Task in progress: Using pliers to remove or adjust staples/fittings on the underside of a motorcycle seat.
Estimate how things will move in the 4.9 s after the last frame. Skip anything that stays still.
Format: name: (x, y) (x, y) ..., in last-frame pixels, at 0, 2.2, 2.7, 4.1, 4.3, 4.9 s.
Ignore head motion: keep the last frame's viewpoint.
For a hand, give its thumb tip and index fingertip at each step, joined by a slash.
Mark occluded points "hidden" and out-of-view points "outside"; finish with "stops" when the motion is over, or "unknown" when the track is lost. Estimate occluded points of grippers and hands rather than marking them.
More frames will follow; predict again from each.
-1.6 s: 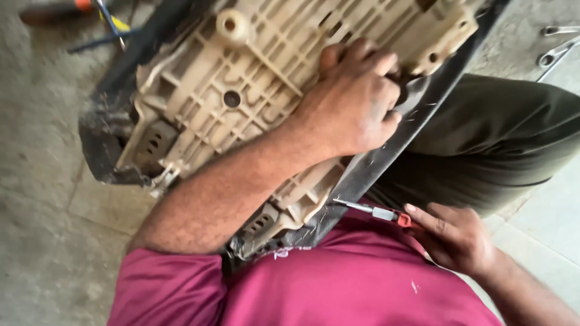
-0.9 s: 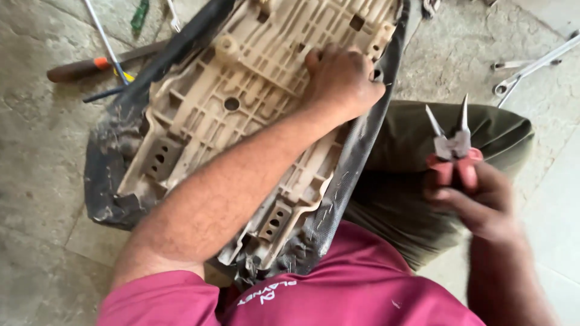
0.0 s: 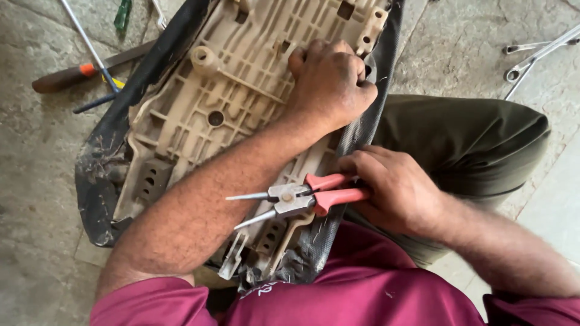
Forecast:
red-handled pliers: (306, 197) (476, 170) (401, 171) (430, 159) (438, 161) (445, 140)
motorcycle seat with beige base and black cover: (258, 91) (266, 79) (265, 74) (273, 77) (275, 77) (269, 83)
left hand: (366, 86)/(358, 85) (374, 74)/(358, 66) (374, 73)/(351, 64) unknown
right hand: (351, 199)/(343, 169) (527, 187)/(513, 151) (458, 178)/(418, 156) (434, 186)/(428, 161) (441, 187)/(437, 162) (453, 173)/(448, 148)

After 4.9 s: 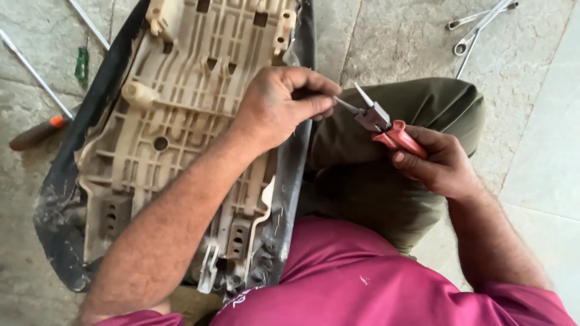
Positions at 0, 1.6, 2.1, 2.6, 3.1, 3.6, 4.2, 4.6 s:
red-handled pliers: (382, 128) outside (427, 5) (402, 56) (364, 131) (350, 128) (348, 137) (400, 69)
motorcycle seat with beige base and black cover: (195, 109) (195, 109) (173, 96) (135, 75) (142, 73) (135, 75) (77, 77) (77, 68)
right hand: (397, 159)/(388, 135) (420, 35)/(428, 27) (423, 28)/(436, 32) unknown

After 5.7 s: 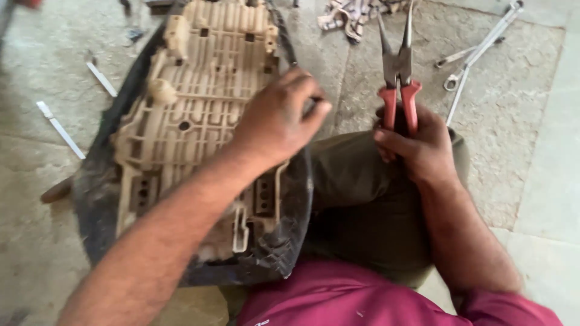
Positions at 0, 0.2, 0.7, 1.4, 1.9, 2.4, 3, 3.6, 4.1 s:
red-handled pliers: (399, 81) (380, 52) (395, 66) (421, 48) (375, 149) (332, 148) (351, 168) (369, 146) (366, 153)
motorcycle seat with beige base and black cover: (213, 98) (213, 98) (213, 98) (179, 112) (143, 135) (125, 131) (140, 117) (172, 108) (209, 99)
left hand: (327, 107)/(315, 102) (359, 101)/(348, 100) (307, 143)/(298, 107) (259, 205)/(246, 185) (269, 203)/(253, 178) (261, 208)/(251, 188) (261, 205)/(253, 187) (256, 173)/(250, 148) (247, 174)/(261, 156)
right hand: (378, 132)/(380, 105) (367, 110)/(375, 80) (400, 91)/(411, 82) (424, 64)/(423, 76) (407, 165)/(386, 134) (367, 150)/(346, 139) (367, 187)/(356, 175) (377, 170)/(369, 161) (376, 176)/(366, 165)

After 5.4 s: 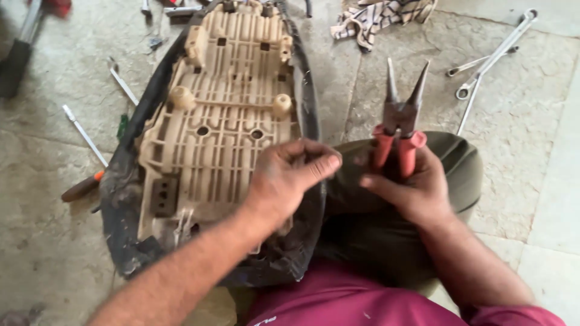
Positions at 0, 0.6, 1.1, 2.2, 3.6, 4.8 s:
red-handled pliers: (399, 129) (367, 136) (438, 85) (400, 151) (423, 168) (460, 80)
motorcycle seat with beige base and black cover: (232, 104) (232, 104) (265, 98) (242, 103) (230, 119) (253, 123)
left hand: (336, 168)/(337, 163) (333, 183)/(331, 167) (294, 201)/(287, 185) (304, 181)/(297, 168) (324, 184)/(321, 168) (298, 239)/(287, 217)
right hand: (368, 183)/(378, 138) (362, 169)/(371, 138) (444, 106)/(454, 96) (443, 169)/(406, 147) (458, 191)/(438, 160) (460, 111)/(472, 96)

